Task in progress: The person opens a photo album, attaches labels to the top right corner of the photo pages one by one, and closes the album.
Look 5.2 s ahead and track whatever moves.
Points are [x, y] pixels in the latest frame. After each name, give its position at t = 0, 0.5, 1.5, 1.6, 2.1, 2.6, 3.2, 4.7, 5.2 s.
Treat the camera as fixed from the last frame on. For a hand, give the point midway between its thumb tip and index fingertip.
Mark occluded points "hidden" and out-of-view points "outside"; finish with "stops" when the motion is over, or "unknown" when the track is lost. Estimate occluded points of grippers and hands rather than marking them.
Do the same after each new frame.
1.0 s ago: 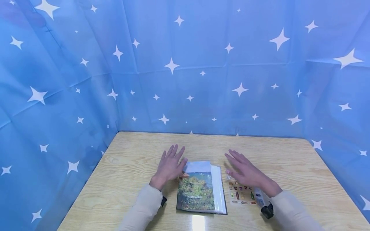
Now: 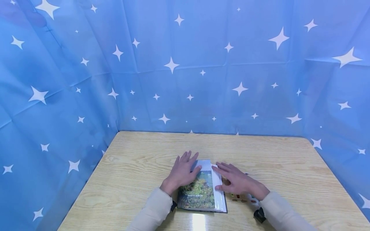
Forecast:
photo album: [202, 186] [202, 184] [201, 182] [201, 182] [201, 182] [200, 182] [199, 180] [193, 179] [190, 180]
left hand: [204, 160] [212, 166] [218, 170] [218, 170] [214, 166] [209, 159] [195, 153] [175, 147] [167, 147]

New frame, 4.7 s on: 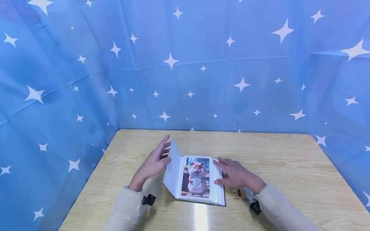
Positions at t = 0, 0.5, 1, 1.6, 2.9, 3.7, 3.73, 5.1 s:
photo album: [194, 178] [191, 178] [188, 178] [185, 178] stops
left hand: [175, 146] [167, 146] [161, 148] [156, 152] [155, 156] stops

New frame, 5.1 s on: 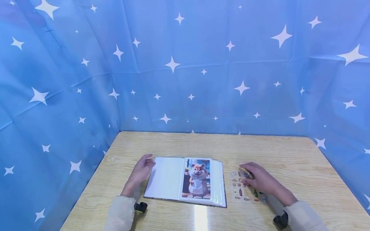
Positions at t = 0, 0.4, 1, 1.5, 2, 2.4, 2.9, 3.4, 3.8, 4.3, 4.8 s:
clear sticker sheet: [247, 188] [247, 187] [247, 186] [247, 186] [245, 183] [245, 178] [241, 175] [231, 177] [225, 182] [226, 187] [225, 189]
left hand: [157, 159] [162, 156] [171, 155] [184, 156] [194, 159] [199, 160] [206, 161] [217, 162] [223, 162] stops
right hand: [245, 173] [246, 174] [246, 174] [246, 173] [248, 168] [248, 165] [245, 161] [235, 163] [231, 167] [228, 170] [229, 169]

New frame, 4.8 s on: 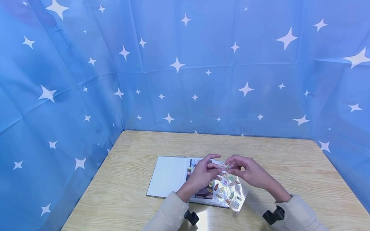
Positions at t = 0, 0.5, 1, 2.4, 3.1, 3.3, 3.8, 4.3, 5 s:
clear sticker sheet: [229, 188] [225, 187] [224, 187] [224, 189] [224, 189] [225, 190] [228, 191] [234, 191] [242, 193]
left hand: [226, 163] [226, 163] [226, 164] [227, 166] [226, 169] [226, 169] [226, 169] [231, 171] [235, 175]
right hand: [232, 169] [231, 169] [232, 170] [234, 172] [237, 172] [237, 171] [238, 170] stops

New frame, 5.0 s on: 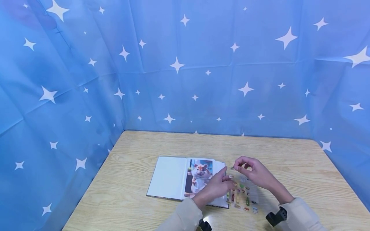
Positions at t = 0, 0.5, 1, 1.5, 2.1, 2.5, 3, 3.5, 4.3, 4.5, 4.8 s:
clear sticker sheet: [242, 193] [244, 195] [234, 190] stops
small sticker label: [232, 168] [233, 169] [233, 169] [231, 168] [227, 168] [224, 167] [218, 165] [212, 164] [209, 162] stops
left hand: [235, 175] [236, 175] [236, 173] [230, 168] [217, 167] [213, 169] [212, 177] [215, 183] unknown
right hand: [240, 169] [240, 170] [240, 170] [238, 169] [234, 168] [231, 168] [225, 165] [218, 164] [217, 162] stops

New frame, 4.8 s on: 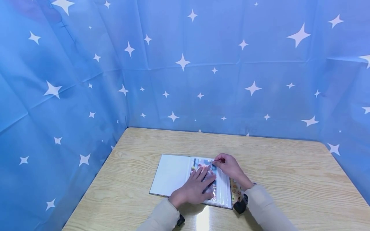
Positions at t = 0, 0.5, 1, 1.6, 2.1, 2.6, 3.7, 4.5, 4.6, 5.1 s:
right hand: [219, 162] [218, 163] [219, 162] [220, 161] [222, 160] [223, 161] [226, 170] stops

